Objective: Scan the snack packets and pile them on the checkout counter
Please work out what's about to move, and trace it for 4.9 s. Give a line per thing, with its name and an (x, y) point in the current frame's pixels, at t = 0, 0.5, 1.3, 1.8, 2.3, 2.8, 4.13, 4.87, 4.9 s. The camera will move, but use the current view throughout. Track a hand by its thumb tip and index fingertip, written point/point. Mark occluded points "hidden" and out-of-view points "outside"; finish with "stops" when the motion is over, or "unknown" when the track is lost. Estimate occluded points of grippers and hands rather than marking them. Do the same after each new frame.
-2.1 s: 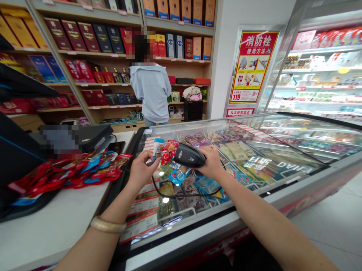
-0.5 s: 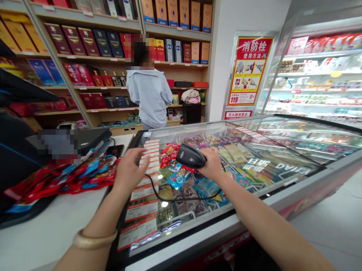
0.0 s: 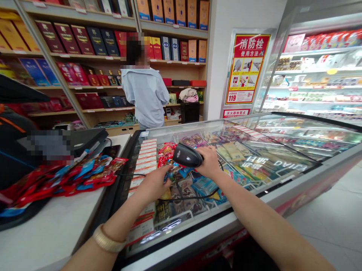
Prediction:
black barcode scanner: (188, 156) (189, 154) (187, 157) (187, 156) (189, 156) (189, 156) (199, 143) (186, 147) (186, 147)
blue snack packet: (175, 172) (163, 166) (154, 154) (156, 155) (148, 150) (74, 158) hidden hidden hidden
red snack packet: hidden hidden hidden hidden hidden hidden (166, 157) (154, 155) (153, 155)
left hand: (169, 180)/(174, 170) (160, 162)/(155, 165) (155, 164)/(148, 163) (156, 165)/(149, 165) (144, 159)/(136, 160) (75, 164)/(67, 167) (167, 159)/(169, 163) unknown
right hand: (191, 163)/(190, 156) (192, 162)/(191, 155) (190, 164)/(189, 157) (189, 164)/(189, 157) (191, 163)/(190, 156) (191, 162)/(190, 156) (199, 151)/(201, 146) (191, 151)/(188, 146) (191, 152)/(188, 146)

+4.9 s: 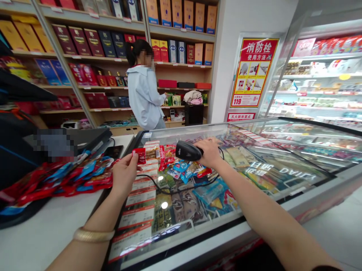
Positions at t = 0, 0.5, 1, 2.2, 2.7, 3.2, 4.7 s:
black barcode scanner: (189, 151) (184, 157) (194, 150) (199, 146) (196, 147) (196, 147) (192, 154)
red snack packet: (155, 158) (147, 156) (110, 139) hidden hidden hidden hidden
red snack packet: hidden hidden hidden (169, 157) (167, 159) (160, 160) (131, 164)
right hand: (194, 156)/(191, 150) (191, 162)/(188, 155) (197, 156)/(196, 150) (200, 152)/(200, 147) (198, 154)/(199, 148) (198, 154)/(199, 149) (196, 159)/(194, 152)

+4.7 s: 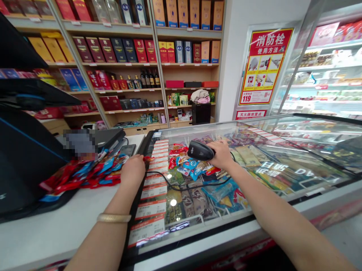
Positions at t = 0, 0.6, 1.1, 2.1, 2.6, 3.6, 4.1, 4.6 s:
black barcode scanner: (201, 151) (203, 146) (204, 144) (194, 154) (194, 154) (207, 142) stops
blue snack packet: hidden (189, 162) (189, 162) (167, 147) (167, 148) (146, 159) stops
blue snack packet: hidden hidden hidden hidden hidden (190, 160) (189, 162) (170, 150)
left hand: (140, 160)/(145, 160) (163, 161)/(165, 151) (177, 169)/(183, 158) (169, 158)/(163, 149) (169, 159)/(163, 150) (180, 172)/(187, 169) (183, 171)/(188, 161) (167, 156)/(161, 153)
right hand: (205, 157)/(203, 150) (206, 153)/(206, 147) (208, 152)/(207, 145) (198, 161)/(196, 154) (197, 161)/(196, 154) (210, 149)/(211, 147) stops

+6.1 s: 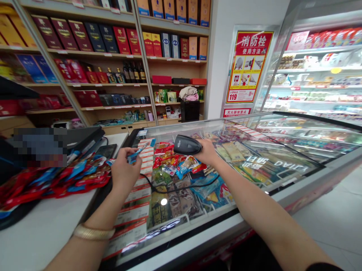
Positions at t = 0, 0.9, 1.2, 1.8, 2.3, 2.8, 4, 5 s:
black barcode scanner: (187, 145) (192, 140) (191, 141) (192, 141) (187, 147) (182, 153) (189, 145) (189, 143)
blue snack packet: (141, 151) (120, 162) (120, 162) (120, 162) hidden hidden hidden hidden
red snack packet: hidden (164, 158) (163, 158) (154, 160) (144, 158) (145, 158) (103, 156) hidden
left hand: (138, 157)/(134, 154) (158, 167)/(163, 159) (161, 169)/(162, 157) (151, 159)/(151, 162) (135, 155)/(131, 159) (135, 155)/(131, 159) (95, 155)/(96, 158) (171, 172)/(172, 163)

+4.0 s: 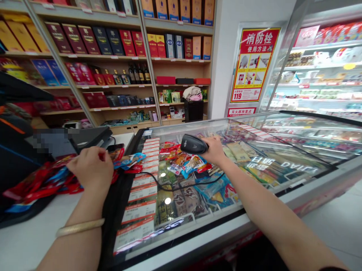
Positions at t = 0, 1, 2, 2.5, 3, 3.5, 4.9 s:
orange-brown snack packet: (179, 161) (179, 161) (162, 148) (152, 142) (121, 155) (125, 154) (125, 154)
blue snack packet: (192, 165) (192, 165) (192, 165) (192, 165) (192, 165) (192, 165) (156, 152)
left hand: (105, 154)/(106, 157) (176, 172)/(176, 163) (154, 156)/(158, 156) (145, 153)/(148, 147) (126, 160)/(122, 162) (182, 180)/(189, 169) (156, 159)/(149, 161)
right hand: (196, 152)/(197, 148) (197, 150)/(197, 146) (195, 151)/(192, 146) (195, 152)/(195, 148) (196, 151)/(195, 147) (195, 150)/(195, 146) (191, 157)/(190, 151)

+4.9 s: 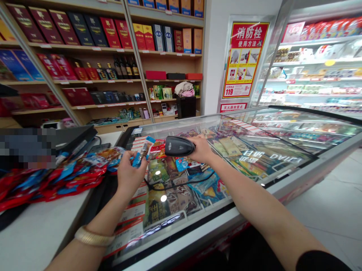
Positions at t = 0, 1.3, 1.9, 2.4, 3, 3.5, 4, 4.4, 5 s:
black barcode scanner: (179, 146) (183, 142) (188, 135) (187, 136) (188, 135) (186, 137) (181, 144) (178, 146) (181, 144)
blue snack packet: (144, 151) (98, 160) hidden hidden hidden hidden hidden hidden hidden
blue snack packet: (183, 163) (183, 163) (183, 163) (183, 163) (153, 152) (160, 161) (148, 149) (150, 148) (90, 136)
red snack packet: hidden hidden hidden (175, 154) (160, 165) (171, 181) stops
left hand: (145, 159)/(137, 160) (97, 160)/(99, 160) (172, 170)/(179, 159) (177, 173)/(180, 165) (157, 160)/(148, 153) (152, 158)/(152, 154) (143, 158)/(139, 160) (144, 159)/(141, 160) (82, 147)/(81, 150)
right hand: (182, 154)/(181, 148) (186, 150)/(186, 147) (189, 143)/(191, 140) (188, 145)/(189, 140) (189, 143)/(191, 141) (187, 145)/(189, 142) (184, 152)/(183, 148) (183, 155)/(182, 150) (184, 152)/(184, 147)

